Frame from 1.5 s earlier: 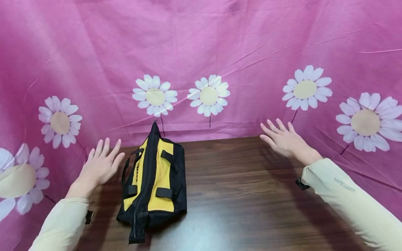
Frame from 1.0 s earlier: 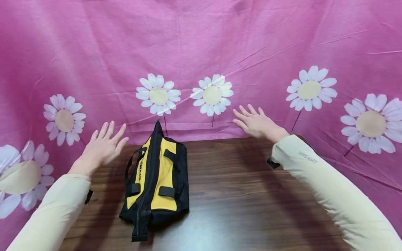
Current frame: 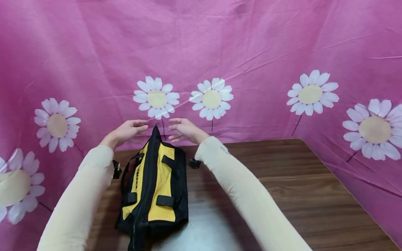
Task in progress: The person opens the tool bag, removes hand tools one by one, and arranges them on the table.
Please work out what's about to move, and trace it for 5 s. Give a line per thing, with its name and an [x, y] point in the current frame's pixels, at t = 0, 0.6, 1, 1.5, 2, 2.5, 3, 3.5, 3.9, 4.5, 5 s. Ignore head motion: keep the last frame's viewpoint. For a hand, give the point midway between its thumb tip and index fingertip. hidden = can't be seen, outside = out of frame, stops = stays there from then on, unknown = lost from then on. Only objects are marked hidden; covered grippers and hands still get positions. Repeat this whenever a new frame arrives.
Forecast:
left hand: [151, 124] [156, 129] [158, 130] [157, 129] [159, 129] [158, 131] [158, 130] [156, 129] [156, 131] [152, 131] [153, 132]
right hand: [172, 123] [160, 125] [156, 124] [160, 124] [161, 129] [161, 129] [161, 129] [162, 130] [161, 130] [154, 138] [154, 150]

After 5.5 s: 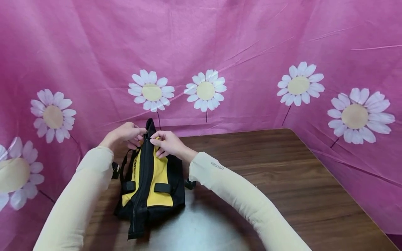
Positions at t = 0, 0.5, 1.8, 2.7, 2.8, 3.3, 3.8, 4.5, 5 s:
left hand: [148, 134] [145, 134] [135, 149] [129, 149] [127, 149] [130, 150] [131, 150] [133, 157] [132, 163]
right hand: [152, 142] [149, 159] [149, 188] [141, 224] [141, 229] [140, 214] [151, 148] [158, 153] [162, 167]

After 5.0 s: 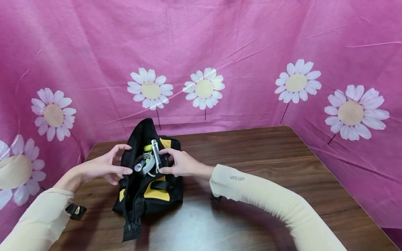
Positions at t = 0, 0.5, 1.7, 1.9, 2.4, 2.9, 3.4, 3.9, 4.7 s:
black and yellow tool bag: [148, 176] [145, 174] [146, 165] [147, 165] [146, 167] stops
left hand: [131, 160] [120, 159] [110, 146] [114, 152] [112, 164] [114, 171] [115, 170] [120, 164] [125, 172]
right hand: [161, 164] [170, 161] [184, 137] [185, 141] [187, 152] [187, 158] [181, 155] [139, 119] [155, 147]

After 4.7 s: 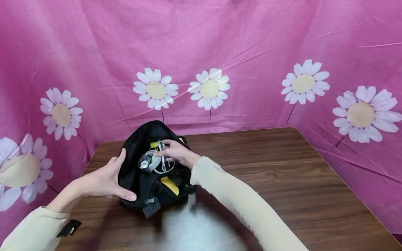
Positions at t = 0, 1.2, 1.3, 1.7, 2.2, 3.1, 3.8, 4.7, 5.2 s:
white and black utility knife: [162, 155] [162, 155] [162, 155] [163, 156] [165, 156] [164, 156] [161, 156] [157, 156] [157, 147]
left hand: [130, 172] [144, 162] [144, 164] [137, 177] [136, 177] [124, 177] [118, 175] [119, 174] [120, 173]
right hand: [160, 148] [160, 153] [160, 153] [161, 150] [164, 150] [166, 155] [165, 157] [161, 156] [161, 148]

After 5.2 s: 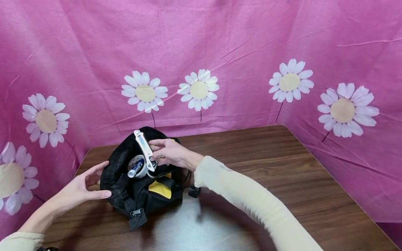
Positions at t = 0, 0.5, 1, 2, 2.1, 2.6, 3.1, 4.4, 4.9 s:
white and black utility knife: [145, 150] [185, 128] [205, 136] [194, 147] [193, 147] [193, 148] [194, 152] stops
right hand: [152, 151] [189, 130] [207, 135] [197, 146] [197, 147] [196, 148] [198, 151] stops

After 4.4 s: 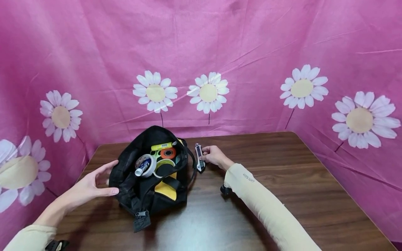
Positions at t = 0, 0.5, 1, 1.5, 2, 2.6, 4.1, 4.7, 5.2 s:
right hand: [204, 156] [204, 154] [205, 153] [205, 141] [192, 129] [160, 131] [140, 169] [137, 165] [139, 159]

